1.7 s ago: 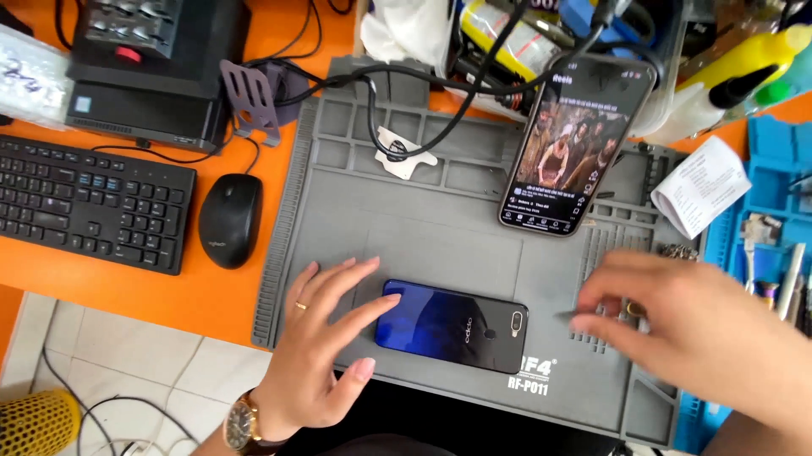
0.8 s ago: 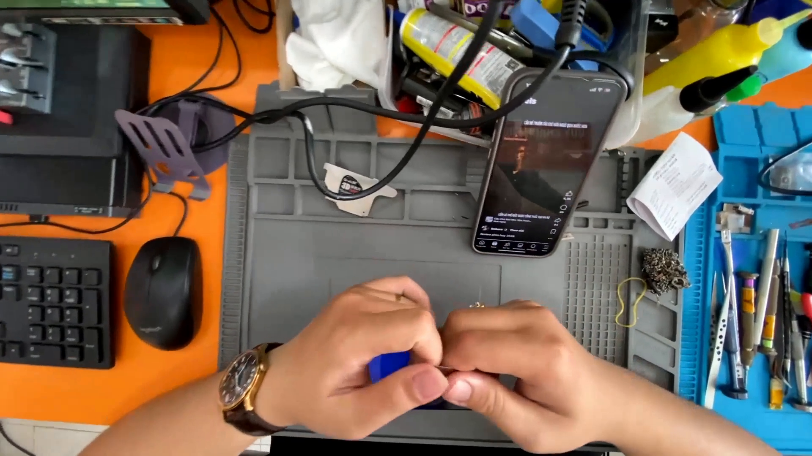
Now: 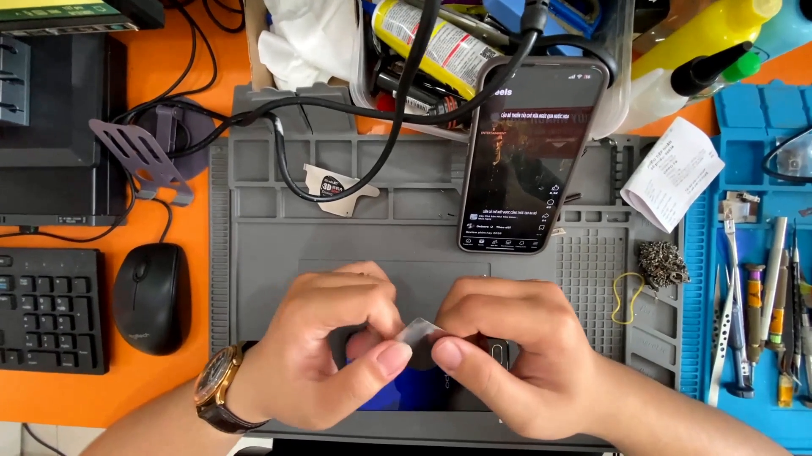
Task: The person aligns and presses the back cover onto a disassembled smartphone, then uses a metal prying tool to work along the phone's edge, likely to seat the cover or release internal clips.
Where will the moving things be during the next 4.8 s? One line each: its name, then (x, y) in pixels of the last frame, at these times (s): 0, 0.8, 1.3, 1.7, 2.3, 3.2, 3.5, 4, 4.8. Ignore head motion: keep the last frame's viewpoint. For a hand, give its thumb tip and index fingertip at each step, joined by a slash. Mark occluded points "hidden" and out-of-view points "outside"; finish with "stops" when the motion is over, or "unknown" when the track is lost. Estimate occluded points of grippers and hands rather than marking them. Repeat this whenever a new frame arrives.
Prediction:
thin metal prying card: (420, 337) (429, 391) (458, 316) (449, 317) (416, 300) (409, 320) (413, 350) (403, 356) (370, 413)
left hand: (405, 350)/(372, 356) (407, 377)/(385, 392) (388, 366)/(435, 315) (414, 367)/(450, 302) (427, 321)/(429, 261) (400, 352)/(429, 271) (412, 404)/(426, 310) (402, 336)/(408, 306) (401, 362)/(441, 334)
right hand: (438, 344)/(448, 359) (433, 416)/(486, 405) (456, 322)/(482, 350) (449, 333)/(429, 354) (441, 301)/(398, 273) (438, 304)/(433, 321) (431, 324)/(426, 330) (427, 339)/(438, 344) (409, 405)/(408, 411)

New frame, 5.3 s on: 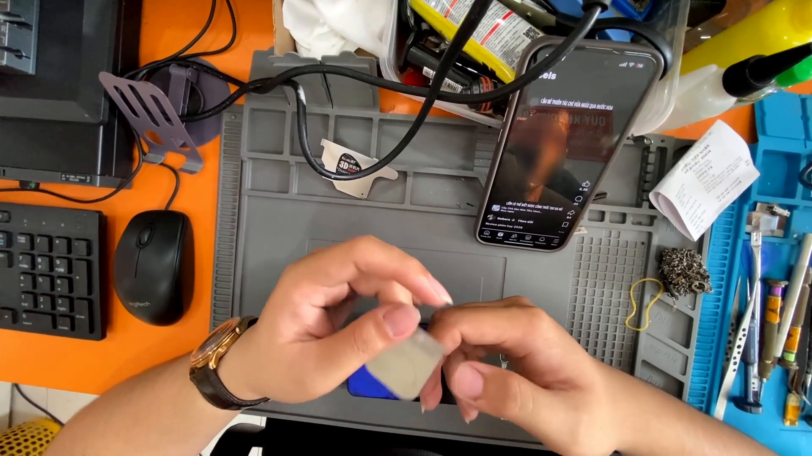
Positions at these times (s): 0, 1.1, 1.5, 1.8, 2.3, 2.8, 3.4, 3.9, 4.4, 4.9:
thin metal prying card: (405, 364) (451, 383) (448, 403) (446, 418) (429, 426) (434, 381) (451, 408) (467, 432) (450, 437) (458, 418)
left hand: (410, 316)/(436, 298) (448, 365)/(387, 381) (443, 384)/(378, 393) (439, 396)/(374, 400) (436, 399)/(375, 409) (443, 418)/(430, 393) (452, 395)/(380, 390) (447, 419)/(374, 401) (442, 433)/(366, 400) (449, 411)/(368, 394)
right hand: (451, 380)/(433, 397) (415, 392)/(423, 399) (410, 418)/(441, 428) (415, 434)/(452, 427) (419, 440)/(463, 434) (437, 400)/(456, 410) (427, 409)/(438, 419) (422, 435)/(478, 427) (444, 439)/(495, 430) (426, 438)/(477, 433)

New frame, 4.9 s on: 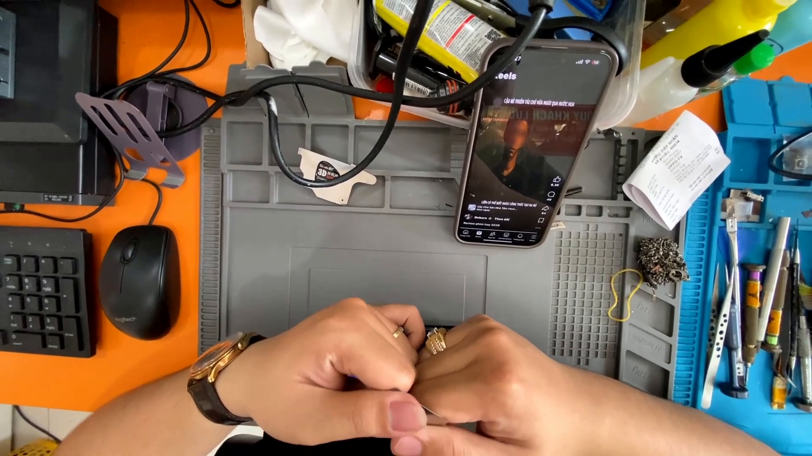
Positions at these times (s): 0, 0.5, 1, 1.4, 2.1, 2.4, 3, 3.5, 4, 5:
thin metal prying card: (430, 414) (430, 400) (425, 400) (417, 400) (411, 412) (408, 411) (429, 396) (421, 421) (406, 420) (408, 427)
left hand: (419, 408)/(345, 395) (417, 390)/(344, 389) (413, 397)/(337, 390) (405, 398)/(320, 390) (398, 414)/(318, 402) (396, 416)/(318, 407) (333, 445)/(403, 338) (397, 444)/(444, 391) (396, 445)/(443, 396) (357, 454)/(432, 400)
right hand: (397, 435)/(451, 428) (397, 419)/(449, 416) (399, 410)/(457, 415) (389, 408)/(451, 421) (400, 425)/(471, 419) (400, 424)/(470, 418) (438, 412)/(479, 414) (425, 428)/(430, 431) (429, 437)/(376, 438) (422, 439)/(407, 448)

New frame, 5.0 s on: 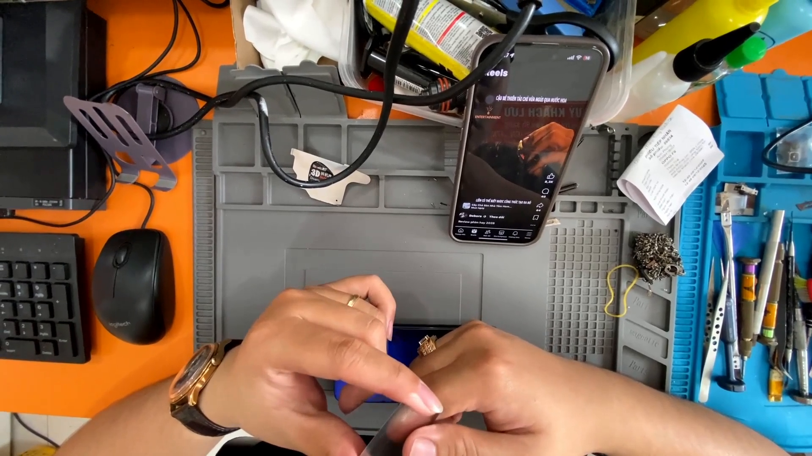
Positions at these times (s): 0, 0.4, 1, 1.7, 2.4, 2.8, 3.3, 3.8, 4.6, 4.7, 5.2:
thin metal prying card: (398, 431) (397, 431) (400, 428) (402, 425) (401, 424) (400, 419) (394, 413) (389, 409) (384, 408) (385, 411) (393, 411)
left hand: outside/(423, 402) outside/(424, 401) outside/(426, 399) outside/(430, 394) outside/(431, 393) outside/(432, 390) outside/(426, 385) outside/(426, 383) (344, 455)/(414, 374) outside/(418, 379) (353, 455)/(436, 382)
right hand: (411, 444)/(399, 451) (411, 444)/(393, 454) (411, 447)/(389, 445) (408, 446)/(398, 444) (405, 444)/(395, 444) (406, 445)/(391, 443) (402, 445)/(381, 446) (403, 436)/(375, 438) (404, 423)/(384, 426) (406, 426)/(383, 428) (407, 422)/(420, 436)

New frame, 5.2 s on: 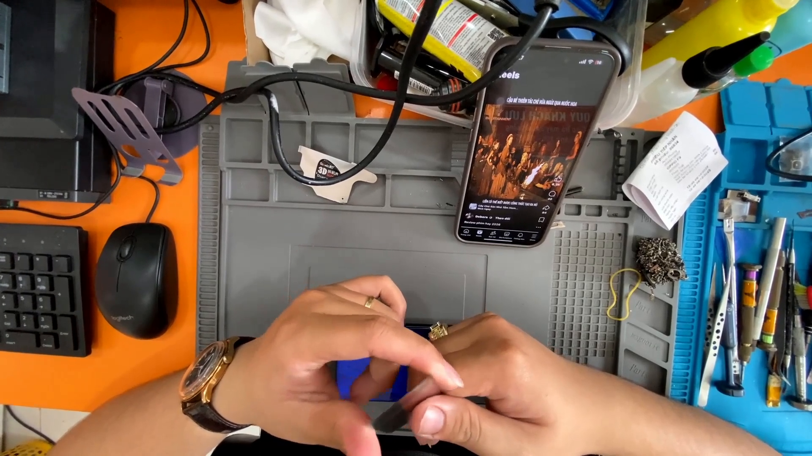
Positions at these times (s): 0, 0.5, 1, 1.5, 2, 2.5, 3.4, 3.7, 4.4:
thin metal prying card: (405, 407) (398, 443) (399, 436) (429, 380) (436, 355) (438, 366) (440, 380) (443, 389) (446, 391)
left hand: (367, 449)/(446, 380) (373, 452)/(457, 409) (378, 450)/(447, 403) (416, 375)/(452, 329) (423, 348)/(445, 306) (434, 385)/(452, 309) (430, 360)/(463, 331) (429, 381)/(460, 346) (436, 384)/(458, 350)
right hand: (420, 418)/(430, 432) (429, 433)/(425, 450) (421, 426)/(426, 440) (443, 429)/(413, 373) (421, 397)/(413, 362) (422, 401)/(421, 372) (418, 426)/(420, 376) (424, 434)/(414, 381) (427, 436)/(417, 380)

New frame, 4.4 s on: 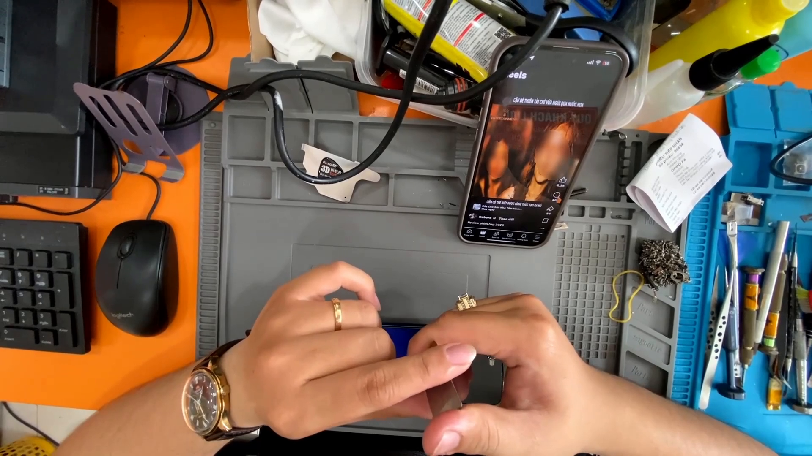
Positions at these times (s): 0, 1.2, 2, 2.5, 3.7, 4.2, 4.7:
left hand: (438, 385)/(460, 352) (436, 376)/(457, 330) (415, 375)/(451, 335) (417, 369)/(453, 340) (405, 367)/(453, 346) (429, 394)/(452, 345) (440, 419)/(454, 349)
right hand: (430, 439)/(419, 382) (430, 415)/(409, 366) (435, 421)/(406, 366) (432, 426)/(413, 369) (434, 433)/(416, 379) stops

